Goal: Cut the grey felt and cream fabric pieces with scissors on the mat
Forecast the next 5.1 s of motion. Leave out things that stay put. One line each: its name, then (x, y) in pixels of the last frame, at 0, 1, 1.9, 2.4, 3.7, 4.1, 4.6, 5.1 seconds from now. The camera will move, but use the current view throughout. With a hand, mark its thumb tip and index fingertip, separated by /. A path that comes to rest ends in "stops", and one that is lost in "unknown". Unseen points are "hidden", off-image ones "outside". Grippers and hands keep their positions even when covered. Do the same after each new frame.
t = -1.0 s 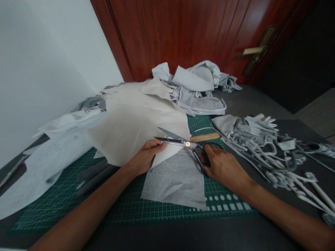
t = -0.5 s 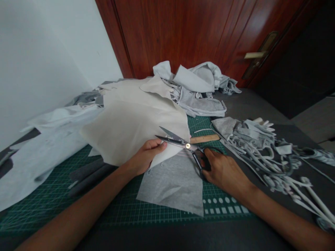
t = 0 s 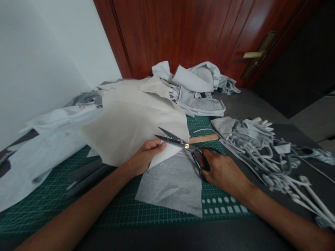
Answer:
black-handled tailor scissors: (187, 146) (186, 146) (187, 146) (187, 146) (186, 145) (228, 115) (206, 125) (183, 149)
left hand: (169, 145)/(169, 149) (169, 145)/(170, 148) (169, 146)/(168, 150) (170, 145)/(169, 149) (169, 143)/(172, 143) stops
right hand: (207, 168)/(204, 164) (207, 168)/(204, 164) (208, 167)/(204, 164) (208, 167)/(204, 164) (205, 166)/(203, 163) (229, 141)/(224, 143) (221, 147)/(213, 152) (202, 172)/(198, 166)

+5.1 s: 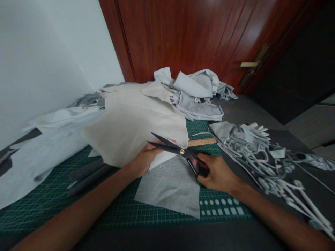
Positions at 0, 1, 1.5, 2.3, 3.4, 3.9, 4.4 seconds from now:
black-handled tailor scissors: (182, 151) (179, 152) (181, 151) (182, 150) (189, 142) (189, 143) (193, 136)
left hand: (170, 147)/(174, 146) (172, 147)/(176, 143) (166, 142)/(169, 135) (158, 132)/(163, 130) (158, 133)/(162, 129) (160, 133)/(163, 130) (162, 136)/(165, 132)
right hand: (200, 174)/(197, 168) (199, 173)/(194, 166) (199, 172)/(194, 165) (201, 171)/(196, 164) (202, 166)/(200, 160) (203, 164)/(200, 158) (205, 157)/(205, 152)

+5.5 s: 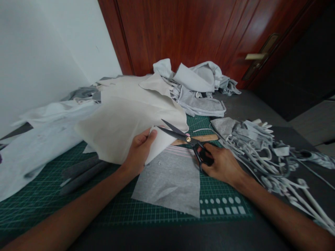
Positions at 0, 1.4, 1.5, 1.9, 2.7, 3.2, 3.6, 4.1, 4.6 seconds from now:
black-handled tailor scissors: (188, 139) (186, 142) (185, 142) (185, 143) stops
left hand: (159, 130)/(164, 128) (164, 136)/(163, 142) stops
right hand: (204, 161)/(201, 155) (204, 163)/(203, 160) (204, 163)/(203, 161) (204, 164)/(203, 162) (204, 164)/(204, 164) (204, 165)/(205, 164) (203, 164)/(205, 163) (204, 167)/(204, 165) (204, 167)/(204, 166)

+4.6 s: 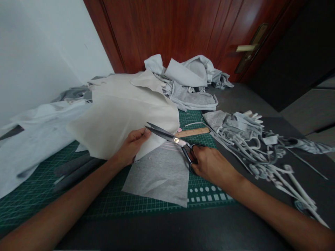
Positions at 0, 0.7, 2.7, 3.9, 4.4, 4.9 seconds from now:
black-handled tailor scissors: (176, 140) (177, 140) (174, 133) (178, 129) (176, 131) (174, 129)
large cream fabric piece: (125, 114) (125, 115) (129, 120) stops
left hand: (153, 132)/(153, 139) (153, 131)/(153, 139) (199, 248)/(207, 226) unknown
right hand: (195, 160)/(195, 159) (194, 159)/(195, 158) (192, 153)/(187, 145) stops

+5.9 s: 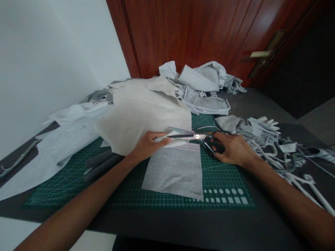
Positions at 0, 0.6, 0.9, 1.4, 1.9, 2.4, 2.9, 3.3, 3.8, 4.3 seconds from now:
black-handled tailor scissors: (197, 137) (195, 141) (195, 142) (194, 143) (194, 144) stops
left hand: (171, 139)/(171, 138) (173, 149)/(176, 144) (172, 151)/(174, 144) (171, 151)/(171, 144) (171, 152)/(173, 146) (171, 152)/(174, 146) (172, 152)/(174, 147) (172, 151)/(172, 148) stops
right hand: (216, 147)/(212, 141) (212, 150)/(210, 146) (212, 151)/(210, 148) (211, 150)/(211, 149) (212, 150)/(212, 151) (211, 151)/(213, 152) (211, 151)/(213, 152) (212, 151)/(212, 152) (210, 152)/(211, 152) (210, 153)/(209, 151)

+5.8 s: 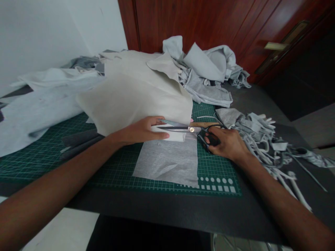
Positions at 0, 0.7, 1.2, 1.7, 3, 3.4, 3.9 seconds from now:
left hand: (170, 137)/(173, 127) (163, 137)/(170, 132) (164, 140)/(170, 134) (165, 141)/(169, 134) (165, 140)/(172, 132) (164, 141)/(169, 135) (164, 140)/(170, 135)
right hand: (209, 139)/(208, 137) (209, 138)/(209, 139) (206, 141)/(206, 141) (208, 143)/(207, 141) (210, 145)/(208, 145) (208, 143)/(206, 141) (209, 143)/(208, 144)

